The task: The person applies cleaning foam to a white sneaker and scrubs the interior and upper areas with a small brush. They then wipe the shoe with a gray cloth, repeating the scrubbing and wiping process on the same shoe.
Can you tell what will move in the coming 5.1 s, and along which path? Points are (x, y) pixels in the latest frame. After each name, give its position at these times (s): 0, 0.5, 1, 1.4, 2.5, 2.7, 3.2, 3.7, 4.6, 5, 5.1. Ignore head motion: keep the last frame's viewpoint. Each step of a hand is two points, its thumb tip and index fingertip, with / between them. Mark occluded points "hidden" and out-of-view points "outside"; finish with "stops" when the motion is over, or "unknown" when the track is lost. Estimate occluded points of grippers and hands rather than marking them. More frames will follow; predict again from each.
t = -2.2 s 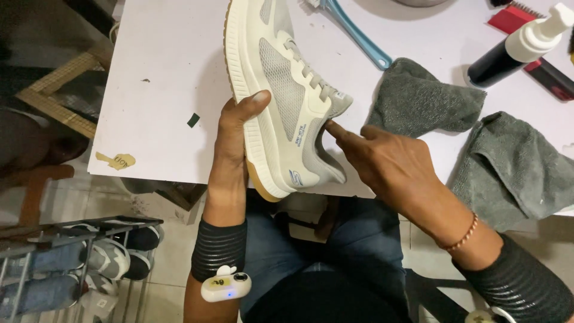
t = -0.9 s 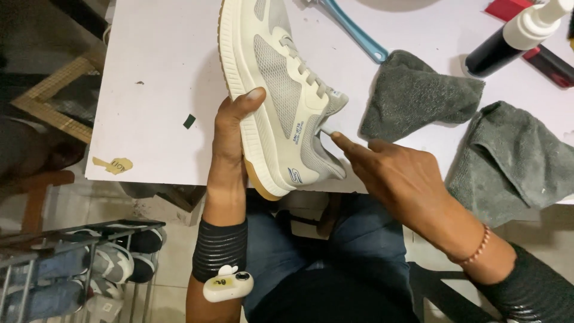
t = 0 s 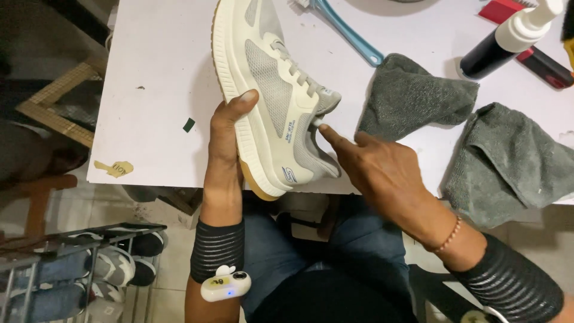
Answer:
white and gray sneaker: (268, 92) (264, 90) (265, 93) (272, 91) (273, 90) (270, 86) (285, 89) (295, 89) (276, 87) (266, 87) (262, 88)
white long-handled brush: (334, 136) (370, 163) (335, 141) (329, 141) (374, 162) (367, 165) (378, 156) (377, 164) (359, 163) (377, 164) (369, 162)
left hand: (253, 96)/(270, 74) (247, 95)/(267, 71) (260, 85)/(262, 67) (268, 90)/(269, 65) (250, 105)/(264, 73) (253, 109)/(258, 70) (263, 118)/(272, 74) (278, 115)/(287, 72) (259, 104)/(269, 60) (244, 110)/(260, 61) (239, 112)/(251, 64)
right hand: (348, 155)/(325, 125) (362, 171)/(339, 148) (325, 148)/(308, 132) (341, 152)/(323, 139) (363, 174)/(342, 148) (353, 170)/(334, 143) (354, 162)/(341, 148) (357, 170)/(347, 160) (347, 175)/(328, 153) (354, 172)/(331, 149) (350, 167)/(327, 141)

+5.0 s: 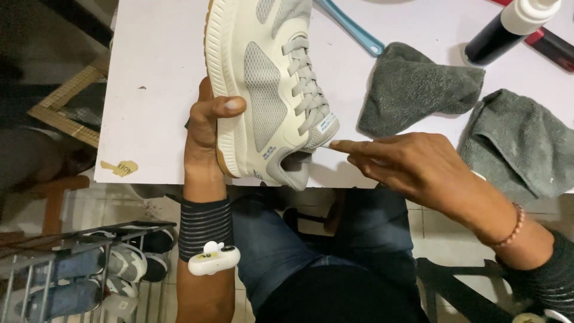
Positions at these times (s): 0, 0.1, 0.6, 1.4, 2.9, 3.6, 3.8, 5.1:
white and gray sneaker: (265, 81) (261, 82) (248, 78) (241, 77) (225, 94) (212, 81) (216, 90) (233, 81)
white long-handled brush: (381, 157) (373, 155) (381, 159) (375, 142) (363, 171) (355, 167) (348, 153) (325, 136)
left hand: (243, 105)/(259, 55) (239, 108)/(250, 58) (225, 103)/(235, 56) (214, 98)/(225, 66) (202, 129)/(220, 92) (200, 124)/(214, 96) (217, 148)/(219, 105) (213, 104)/(225, 74)
right hand: (358, 166)/(333, 143) (354, 161)/(330, 135) (360, 175)/(335, 149) (369, 134)/(325, 127) (337, 179)/(320, 144) (358, 185)/(355, 133) (372, 184)/(366, 144) (321, 145)/(304, 115)

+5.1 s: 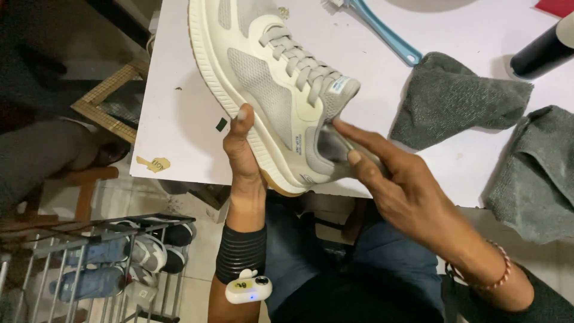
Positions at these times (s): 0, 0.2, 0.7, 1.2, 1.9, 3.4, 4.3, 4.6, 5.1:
white and gray sneaker: (267, 90) (271, 95) (282, 101) (261, 94) (258, 100) (329, 98) (334, 86) (338, 91) (350, 82)
white long-handled brush: (359, 149) (352, 139) (345, 111) (340, 125) (448, 113) (383, 146) hidden hidden hidden
gray cloth: (456, 100) (456, 100) (456, 100) (456, 100) (456, 100) (462, 85) (460, 140) (452, 149) (435, 192)
left hand: (249, 112)/(259, 82) (247, 115)/(256, 92) (256, 109)/(270, 86) (232, 101)/(246, 76) (220, 101)/(248, 77) (293, 102)/(321, 77) (311, 104)/(308, 67) (318, 111)/(311, 69) (314, 98)/(303, 45)
right hand: (355, 157)/(337, 126) (348, 144)/(331, 125) (340, 115)/(327, 118) (353, 137)/(330, 124) (476, 152)/(463, 116) (466, 101)/(472, 69) (367, 149)/(397, 139) (368, 150)/(394, 124) (410, 144)/(420, 95)

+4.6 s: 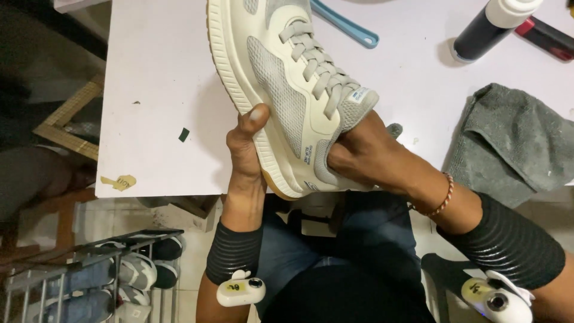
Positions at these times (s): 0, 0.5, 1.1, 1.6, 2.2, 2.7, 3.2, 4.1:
white and gray sneaker: (287, 85) (293, 75) (277, 84) (294, 90) (283, 83) (293, 93) (220, 99) (263, 95)
gray cloth: (394, 133) (383, 176) (384, 148) (363, 195) (377, 190) (380, 205) (404, 159) (391, 110)
left hand: (267, 108)/(259, 65) (256, 96)/(244, 41) (235, 100)/(252, 53) (252, 95)/(270, 53) (246, 87)/(253, 37) (258, 105)/(260, 47) (171, 108)/(206, 73) (195, 60)/(233, 29)
right hand: (317, 142)/(341, 113) (357, 132)/(365, 81) (306, 180)/(300, 151) (354, 130)/(350, 137) (316, 167)/(301, 155) (311, 186)/(303, 161) (407, 145)/(398, 154) (396, 77)/(437, 109)

